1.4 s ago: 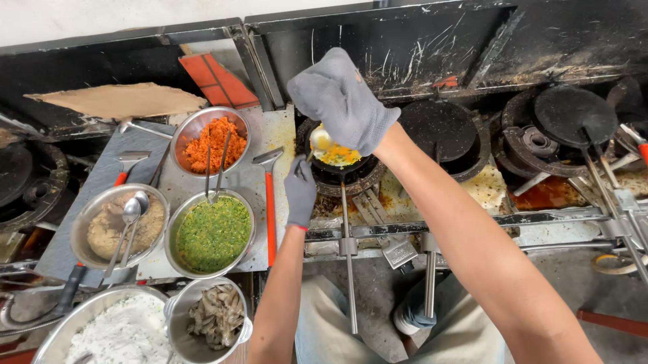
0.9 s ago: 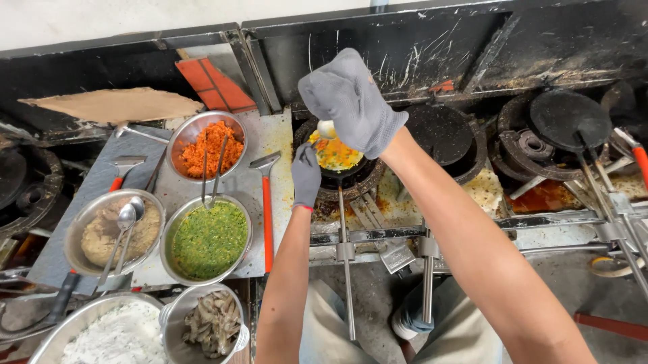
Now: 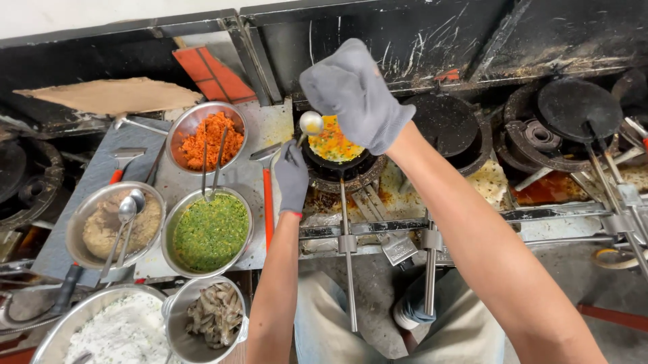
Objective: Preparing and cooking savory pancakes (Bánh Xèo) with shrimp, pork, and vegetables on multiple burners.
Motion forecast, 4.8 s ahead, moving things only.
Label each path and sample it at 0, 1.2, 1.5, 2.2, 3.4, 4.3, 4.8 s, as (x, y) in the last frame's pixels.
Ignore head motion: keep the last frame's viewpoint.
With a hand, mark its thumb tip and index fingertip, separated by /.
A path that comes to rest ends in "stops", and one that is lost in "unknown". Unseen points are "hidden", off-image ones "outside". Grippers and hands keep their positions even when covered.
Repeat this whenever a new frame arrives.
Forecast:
black round pancake press with long steel handles: (337, 147) (345, 153) (351, 155) (354, 159) (337, 140) (346, 136) (346, 137)
small steel ladle with flat handle: (310, 125) (315, 142) (314, 137) (321, 157) (218, 275) stops
left hand: (294, 146)/(296, 142) (301, 152)/(303, 150) (310, 161)/(307, 148) (324, 175)/(323, 161) (357, 324)/(361, 320) (367, 317)/(366, 315) (370, 319)/(367, 320)
right hand: (320, 76)/(342, 105) (315, 83)/(340, 111) (318, 100)/(342, 118) (312, 128)/(338, 139) (348, 290)/(355, 271) (374, 267)/(354, 279) (353, 279)/(354, 279)

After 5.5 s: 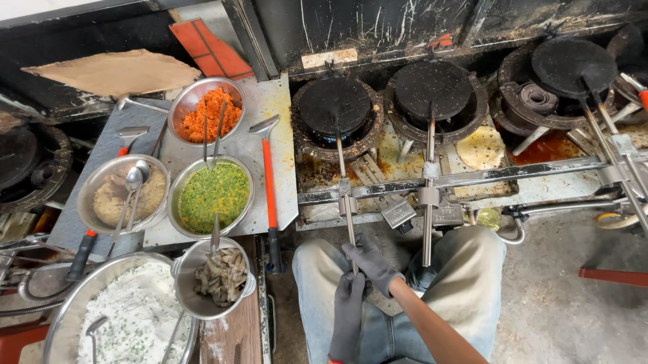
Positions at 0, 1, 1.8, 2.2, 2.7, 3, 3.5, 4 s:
long scraper with orange and black handle: (270, 190) (270, 190) (272, 191) (273, 191) (299, 215) (301, 221) (318, 232) (292, 216)
left hand: (360, 276)/(365, 277) (359, 275)/(362, 277) (292, 249)/(278, 246) (286, 240)/(273, 238) (314, 292)/(300, 279) (313, 299)/(302, 287) (323, 297)/(329, 294) (308, 295)/(293, 280)

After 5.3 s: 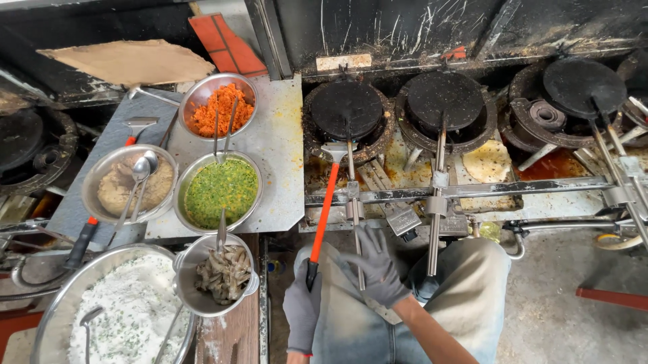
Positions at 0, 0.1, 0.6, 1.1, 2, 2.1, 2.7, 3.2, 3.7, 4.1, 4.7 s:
black round pancake press with long steel handles: (346, 109) (344, 107) (345, 100) (346, 117) (349, 101) (350, 104) (343, 103) (333, 113) stops
long scraper with orange and black handle: (325, 212) (326, 210) (336, 178) (310, 145) (248, 185) stops
long steel serving tongs: hidden hidden hidden hidden (278, 314) (297, 264) (333, 142) (211, 297) outside outside hidden
yellow pancake: hidden hidden (340, 113) (340, 113) (340, 113) (340, 113) (344, 95) (202, 235) outside outside outside
left hand: (319, 276)/(306, 261) (321, 273)/(307, 262) (336, 241)/(322, 227) (318, 198)/(311, 196) (277, 361)/(278, 347) (296, 293)/(296, 282) (332, 147)/(335, 146) (210, 336)/(194, 314) outside outside outside
right hand: (345, 267)/(344, 254) (337, 269)/(351, 264) (340, 234)/(340, 234) (339, 41)/(339, 72) (332, 214)/(348, 218) (362, 159)/(367, 163) outside/(367, 42) (347, 289)/(340, 282) outside outside outside

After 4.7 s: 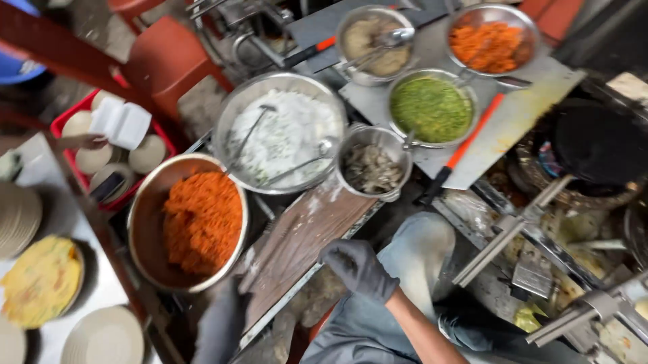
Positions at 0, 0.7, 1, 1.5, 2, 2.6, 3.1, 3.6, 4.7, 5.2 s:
black round pancake press with long steel handles: (602, 142) (602, 142) (602, 142) (602, 142) (602, 142) (602, 142) (602, 142) (602, 142) (624, 156) (610, 162)
steel batter ladle: (304, 164) (304, 166) (305, 166) (305, 168) (306, 166) (315, 146) (299, 177) (260, 191) (576, 157) (623, 156)
steel spoon: (383, 44) (391, 55) (387, 61) stops
steel spoon: (385, 51) (392, 61) stops
left hand: (250, 296)/(238, 282) (386, 67)/(380, 55) (373, 76)/(372, 76) (276, 190)/(271, 179) (281, 188)/(270, 182) (303, 141)/(304, 135) (273, 195)/(280, 190) (228, 212)/(242, 204) (539, 144)/(546, 151) (598, 169)/(605, 160)
right hand: (325, 261)/(325, 260) (422, 209)/(412, 211) (429, 209)/(416, 213) (457, 262)/(459, 256) (454, 258)/(457, 255) (454, 258)/(456, 257) (455, 258)/(458, 256) (452, 279)/(456, 281) outside outside

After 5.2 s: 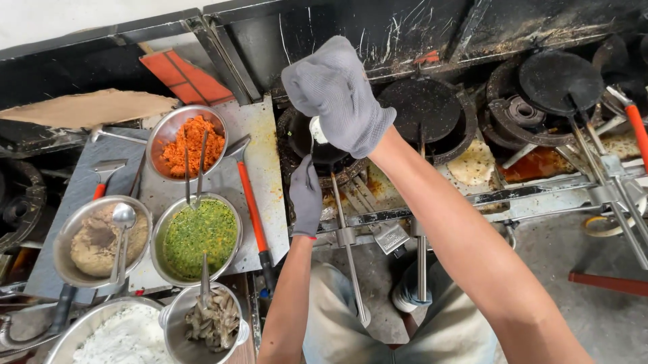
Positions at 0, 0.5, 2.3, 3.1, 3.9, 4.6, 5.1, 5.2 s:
steel batter ladle: (315, 140) (310, 142) outside stops
short steel tongs: (194, 170) (194, 170) (194, 170) (212, 157) (202, 157) (315, 151) stops
pinch of orange shreds: hidden hidden hidden hidden (217, 115) (323, 122) stops
left hand: (310, 166)/(307, 157) (308, 167)/(305, 154) (167, 283)/(153, 279) (203, 173)/(197, 175) (194, 180)/(190, 171) (312, 173)/(301, 162) stops
right hand: (297, 83)/(317, 102) (310, 77)/(322, 108) unknown

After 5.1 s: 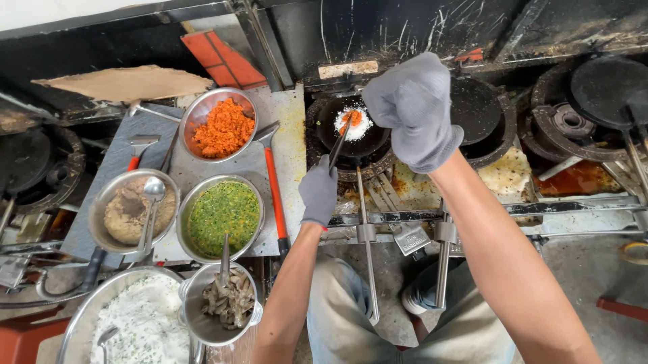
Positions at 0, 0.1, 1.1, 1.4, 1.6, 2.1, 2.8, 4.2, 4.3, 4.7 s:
black round pancake press with long steel handles: (353, 126) (352, 127) (347, 124) (346, 125) (346, 124) (345, 134) (320, 151) (312, 151) (305, 157) (305, 157)
short steel tongs: (339, 144) (339, 141) (227, 153) stops
steel spoon: (151, 205) (151, 205) (151, 205) (151, 205) (151, 205) (151, 205) (151, 205) (168, 251) (161, 254) (269, 270)
steel spoon: (154, 207) (154, 207) (154, 207) (154, 207) (154, 207) (154, 207) (154, 207) (165, 269) (156, 281) (156, 281)
left hand: (332, 167)/(324, 156) (333, 167)/(325, 159) (355, 240)/(360, 225) (378, 327)/(374, 305) (375, 297)/(373, 288) (379, 281)/(373, 277) (287, 304)/(288, 298) (154, 261)/(157, 262) (139, 277)/(140, 279) (205, 334)/(207, 325)
right hand: (411, 85)/(408, 124) (407, 87)/(410, 125) (353, 253)/(372, 225) (359, 247)/(364, 243) (356, 249)/(361, 236) (346, 253)/(361, 256) (356, 268)/(358, 276) (349, 272)/(368, 253) (344, 277)/(361, 255) (232, 309)/(225, 299)

